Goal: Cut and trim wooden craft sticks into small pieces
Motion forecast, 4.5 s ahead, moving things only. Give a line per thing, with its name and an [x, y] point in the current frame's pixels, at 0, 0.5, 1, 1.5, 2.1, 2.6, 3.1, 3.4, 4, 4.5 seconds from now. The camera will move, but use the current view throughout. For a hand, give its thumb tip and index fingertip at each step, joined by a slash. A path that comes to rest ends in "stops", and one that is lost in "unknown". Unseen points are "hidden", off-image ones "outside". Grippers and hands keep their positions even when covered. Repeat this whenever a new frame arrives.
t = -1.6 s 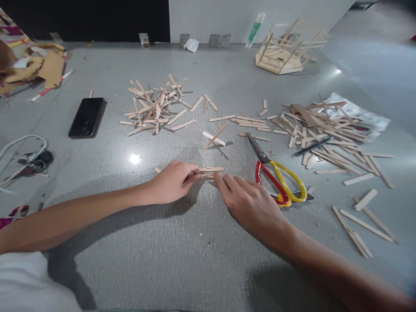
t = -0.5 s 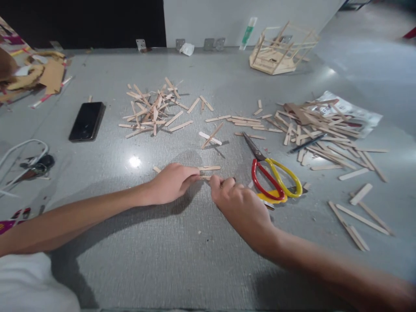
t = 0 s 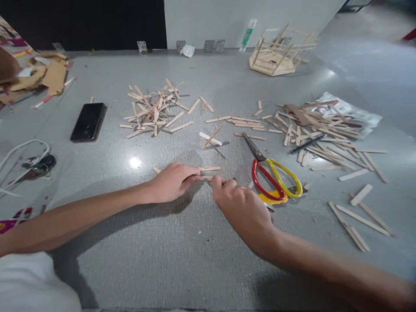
wooden craft stick: [204, 178] [209, 174] [218, 186] [206, 174] [203, 176] stops
slim metal craft knife: [211, 180] [217, 181] [223, 191] [212, 179] [209, 179] stops
left hand: [202, 177]/[188, 187] [198, 184]/[202, 184] [207, 205]/[211, 203] [202, 173]/[192, 185] [198, 175]/[187, 185] [198, 174]/[188, 185] [200, 174]/[187, 185] [199, 173]/[189, 186] [200, 174]/[190, 186] [200, 174]/[194, 186]
right hand: [229, 183]/[226, 193] [219, 183]/[222, 180] [223, 195]/[217, 195] [230, 180]/[226, 186] [227, 179]/[223, 189] [225, 179]/[222, 187] [224, 180]/[221, 187] [224, 178]/[221, 186] [227, 180]/[224, 186] [228, 180]/[224, 185]

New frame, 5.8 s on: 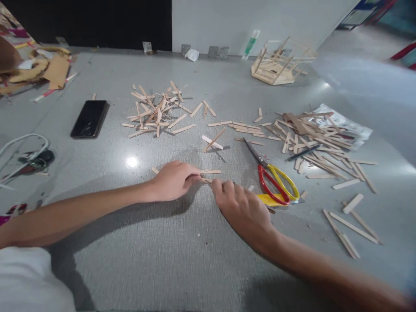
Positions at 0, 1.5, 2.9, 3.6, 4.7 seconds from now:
wooden craft stick: [204, 179] [198, 167] [201, 178] stops
left hand: [202, 177]/[188, 187] [195, 167]/[186, 179] [197, 176]/[184, 185] stops
right hand: [229, 186]/[225, 192] [241, 185]/[237, 195] [226, 185]/[220, 193] stops

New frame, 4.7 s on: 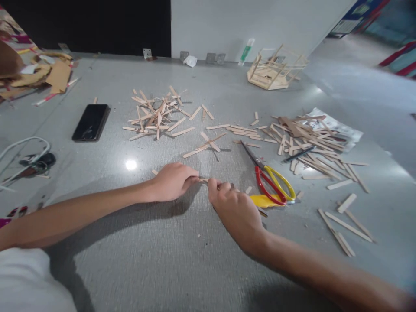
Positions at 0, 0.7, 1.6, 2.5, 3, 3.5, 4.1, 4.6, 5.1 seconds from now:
wooden craft stick: [202, 179] [222, 188] [205, 169] [192, 141] [195, 140] [194, 155] [198, 166] [207, 178] [203, 176]
slim metal craft knife: [207, 183] [227, 192] [211, 175] [239, 168] [232, 163] [231, 162] [226, 173] [227, 171] [215, 184]
left hand: [197, 178]/[185, 187] [208, 192]/[201, 190] [199, 174]/[192, 180] [189, 147]/[185, 158] [196, 149]/[194, 157] [210, 163]/[201, 165] [214, 171]/[209, 176] [207, 176]/[200, 189] [197, 177]/[191, 188]
right hand: [226, 187]/[219, 191] [227, 193]/[220, 199] [214, 179]/[221, 195] [225, 168]/[225, 171] [228, 165]/[219, 156] [226, 171]/[217, 157] [211, 183]/[212, 183] [214, 176]/[218, 187] [220, 185]/[217, 187]

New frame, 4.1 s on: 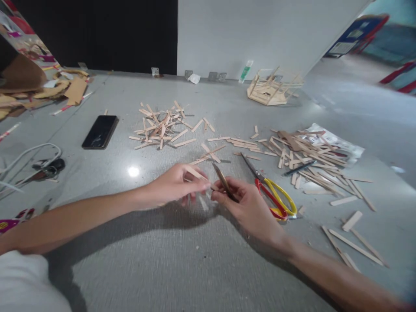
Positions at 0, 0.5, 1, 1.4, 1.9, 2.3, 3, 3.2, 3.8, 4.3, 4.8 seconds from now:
wooden craft stick: [198, 176] [207, 189] [203, 186] stops
slim metal craft knife: [225, 184] [226, 182] [215, 194] [208, 193] stops
left hand: [213, 181]/[208, 187] [207, 187]/[199, 198] [197, 187]/[191, 197] [200, 188]/[185, 196] stops
right hand: [210, 193]/[212, 193] [214, 187]/[217, 197] [219, 196]/[217, 198] [224, 198]/[215, 196] [223, 198]/[215, 199] [226, 196]/[219, 201] [224, 194]/[215, 207] [224, 196]/[218, 206] [226, 200]/[221, 207] [224, 195]/[218, 201] [223, 196]/[217, 202]

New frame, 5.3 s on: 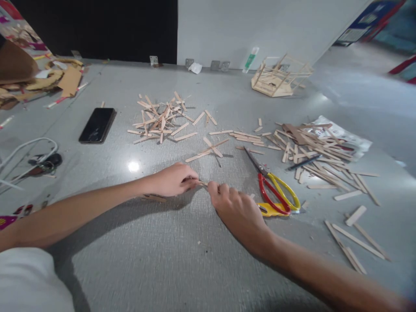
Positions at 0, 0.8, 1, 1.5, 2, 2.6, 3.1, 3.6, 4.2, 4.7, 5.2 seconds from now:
wooden craft stick: [202, 184] [203, 183] [203, 183] [205, 180] [212, 179] [201, 181] [202, 182] [202, 181] stops
slim metal craft knife: [207, 186] [208, 185] [207, 184] [211, 183] [217, 187] [205, 183] [207, 184] [207, 184] [217, 181] [207, 182] [205, 182]
left hand: [201, 184]/[185, 191] [199, 184]/[185, 190] [199, 184]/[186, 191] [197, 184]/[194, 190] [200, 186]/[200, 184] [201, 183]/[189, 196] stops
right hand: [226, 191]/[219, 196] [225, 190]/[220, 198] [227, 190]/[221, 197] [222, 186]/[221, 186] [219, 190]/[221, 182] [224, 186]/[221, 190] [227, 187]/[223, 192] [224, 187]/[219, 191] [235, 188]/[227, 191] [221, 188]/[217, 189] [223, 185]/[218, 191]

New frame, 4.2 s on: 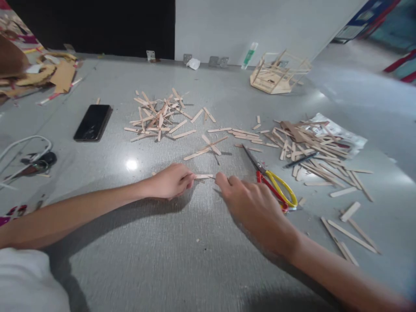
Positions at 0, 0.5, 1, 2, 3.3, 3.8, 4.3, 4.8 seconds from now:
wooden craft stick: [200, 177] [198, 177] [199, 178] [201, 179] [200, 177] [203, 172] [201, 158] [249, 201]
slim metal craft knife: [215, 179] [205, 180] [204, 180] [206, 179] [204, 178] [208, 175] [213, 180] [316, 206]
left hand: [197, 179]/[186, 191] [198, 178]/[186, 192] [198, 180]/[185, 193] [196, 182]/[188, 196] [197, 181]/[188, 196] [201, 175]/[193, 190] [199, 160]/[195, 177] [233, 199]/[222, 228]
right hand: [233, 186]/[225, 189] [220, 186]/[215, 187] [222, 183]/[217, 189] [224, 183]/[219, 189] [218, 183]/[215, 187] [223, 183]/[219, 187] [232, 192]/[223, 194] [283, 194]/[262, 188]

